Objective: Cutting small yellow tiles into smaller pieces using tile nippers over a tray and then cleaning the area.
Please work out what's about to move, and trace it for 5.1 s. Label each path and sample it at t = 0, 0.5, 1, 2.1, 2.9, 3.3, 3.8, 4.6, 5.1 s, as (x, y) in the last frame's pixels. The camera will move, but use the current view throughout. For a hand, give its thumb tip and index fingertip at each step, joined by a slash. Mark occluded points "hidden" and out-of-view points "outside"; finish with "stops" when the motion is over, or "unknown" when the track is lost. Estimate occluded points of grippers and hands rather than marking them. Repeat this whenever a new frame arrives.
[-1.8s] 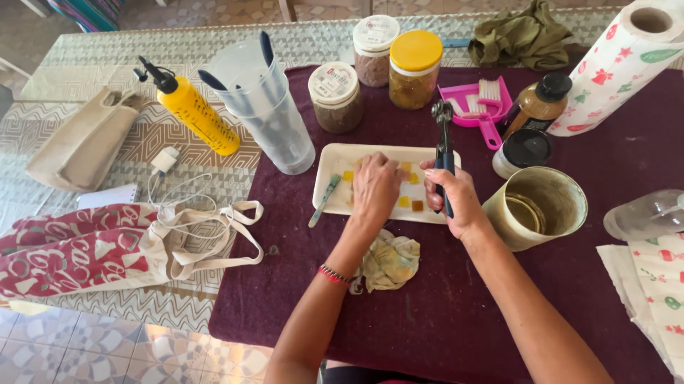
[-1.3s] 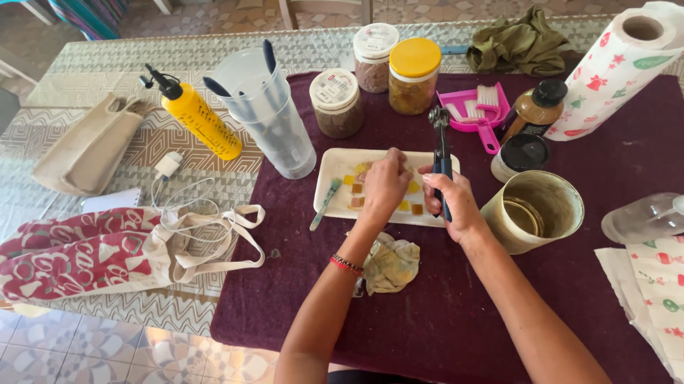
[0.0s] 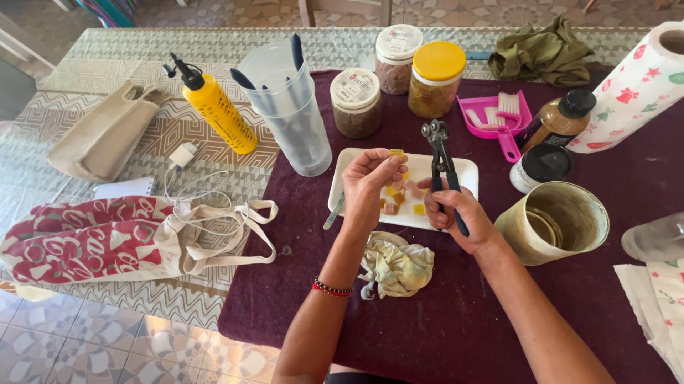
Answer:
dark-handled tile nippers: (442, 169) (433, 176) (425, 185) (422, 188) (421, 188) (422, 187) (468, 161) (465, 163) (445, 169)
small yellow tile: hidden hidden hidden hidden hidden hidden hidden (415, 164) (404, 155)
left hand: (398, 158)/(393, 152) (393, 156)/(388, 144) (390, 155)/(389, 146) (388, 158)/(386, 149) (389, 157)/(386, 149) (388, 156)/(386, 146) (402, 182)/(406, 164) (419, 168)/(411, 150) (403, 162)/(395, 140)
right hand: (435, 195)/(421, 184) (435, 204)/(414, 194) (430, 217)/(409, 208) (428, 225)/(402, 211) (426, 224)/(406, 212) (424, 220)/(407, 210) (448, 185)/(445, 172) (444, 188)/(440, 174) (433, 199)/(424, 182)

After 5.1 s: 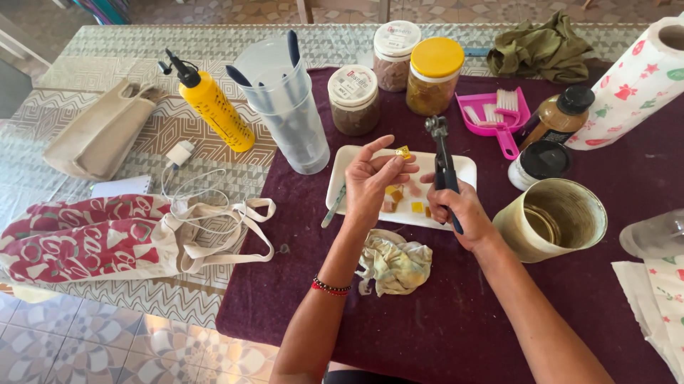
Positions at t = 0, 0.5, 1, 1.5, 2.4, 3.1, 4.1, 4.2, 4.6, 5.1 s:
dark-handled tile nippers: (444, 166) (437, 172) (433, 172) (432, 168) (410, 175) stops
clear spray bottle: (655, 237) (655, 237) (655, 237) (655, 237) (655, 237) outside (466, 241) (464, 241) (453, 241) (454, 242)
small yellow tile: (403, 153) (402, 154) (402, 162) (394, 156) (381, 147) outside (424, 179) (416, 178) (414, 186) (410, 184)
left hand: (401, 160)/(393, 137) (400, 160)/(400, 143) (392, 155)/(389, 151) (364, 145)/(365, 142) (382, 152)/(379, 143) outside (422, 187)/(419, 173) (417, 186)/(415, 167) (417, 191)/(414, 181) (417, 192)/(409, 180)
right hand: (431, 197)/(423, 180) (425, 202)/(419, 187) (423, 204)/(415, 186) (411, 196)/(430, 161) (390, 194)/(408, 167) (671, 207)/outside (445, 218)/(444, 208) (441, 222)/(439, 208) (431, 222)/(426, 212) (431, 226)/(426, 218)

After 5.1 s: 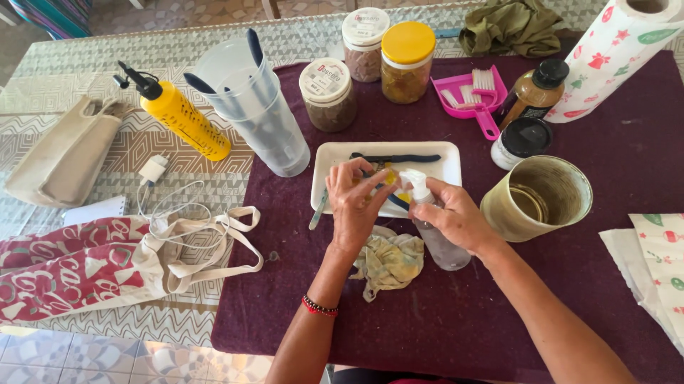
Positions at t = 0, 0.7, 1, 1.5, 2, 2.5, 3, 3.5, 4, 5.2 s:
clear spray bottle: (439, 228) (443, 230) (440, 205) (455, 162) (408, 109) (414, 110) stops
stained cream rag: (389, 261) (389, 261) (389, 261) (389, 261) (389, 261) (373, 261) (423, 181) (413, 187) (417, 196) (412, 206)
small yellow tile: (389, 177) (390, 178) (385, 172) (374, 167) (364, 164) (370, 167) (387, 177) hidden hidden hidden
left hand: (396, 184)/(387, 173) (397, 184)/(388, 172) (390, 183)/(381, 168) (382, 173)/(370, 161) (369, 171)/(360, 157) (377, 175)/(367, 160) (391, 189)/(382, 171) (403, 193)/(398, 183) (412, 196)/(410, 186) (403, 188)/(407, 166)
right hand: (415, 216)/(409, 209) (416, 218)/(411, 211) (423, 194)/(428, 179) (441, 164)/(469, 125) (405, 95)/(427, 66) (362, 288)/(374, 251) (426, 168)/(421, 154) (397, 194)/(403, 173) (419, 182)/(418, 177) (404, 184)/(400, 177)

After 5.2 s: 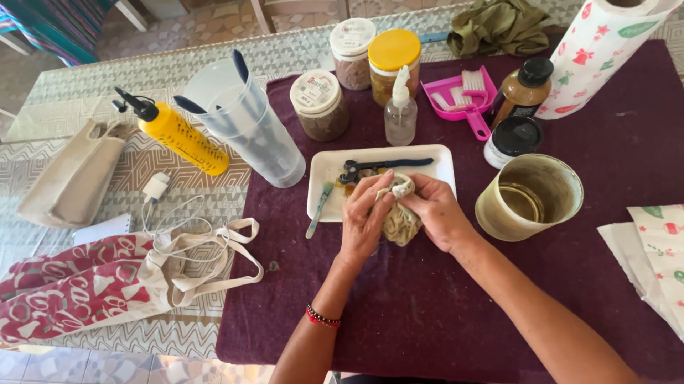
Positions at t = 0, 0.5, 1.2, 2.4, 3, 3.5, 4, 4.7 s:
stained cream rag: (400, 211) (409, 212) (408, 215) (406, 220) (403, 214) (405, 200) (396, 201) (426, 196)
small yellow tile: hidden hidden hidden (390, 195) (389, 197) (384, 197) (381, 192) (378, 185)
left hand: (390, 195)/(392, 173) (395, 199)/(379, 166) (389, 200)/(396, 195) (394, 202)/(389, 198) (395, 203)/(391, 185) (379, 202)/(378, 190) (385, 199)/(383, 190) (373, 186)/(373, 184)
right hand: (392, 190)/(388, 183) (404, 179)/(400, 188) (402, 182)/(399, 201) (389, 193)/(390, 206) (394, 190)/(396, 212) (399, 197)/(399, 187) (394, 200)/(383, 194) (440, 160)/(442, 164)

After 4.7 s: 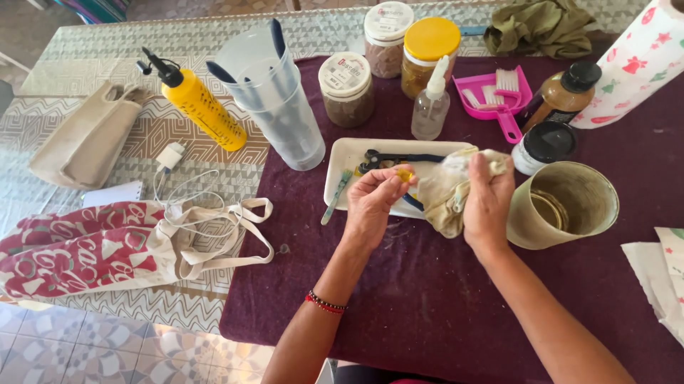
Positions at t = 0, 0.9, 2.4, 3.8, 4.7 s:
dark-handled tile nippers: (398, 165) (398, 165) (398, 165) (430, 147) (429, 148)
stained cream rag: (453, 192) (419, 196) (462, 202) (451, 190) (442, 192)
left hand: (399, 176)/(399, 174) (414, 191)/(407, 189) (378, 177)/(375, 177) (407, 198)/(407, 190) (376, 192)/(371, 184)
right hand: (475, 157)/(476, 160) (411, 189)/(407, 185) (472, 163)/(490, 161) (437, 179)/(443, 174) (431, 191)/(438, 187)

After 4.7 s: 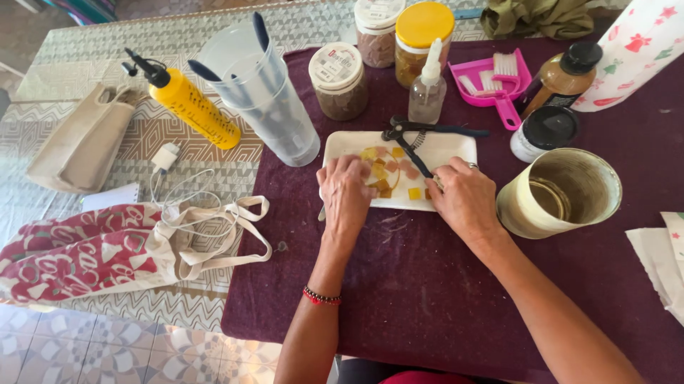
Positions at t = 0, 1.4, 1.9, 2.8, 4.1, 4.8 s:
small amber tile: hidden (395, 151) (409, 158) (400, 153) hidden hidden
left hand: (372, 186)/(366, 177) (391, 159)/(388, 142) (409, 163)/(404, 148) (392, 154)/(390, 150) (417, 180)/(412, 147) (428, 178)/(431, 164)
right hand: (428, 183)/(435, 178) (424, 189)/(433, 177) (422, 173)/(435, 174) (442, 158)/(441, 178) (424, 171)/(429, 168) (433, 168)/(434, 173)

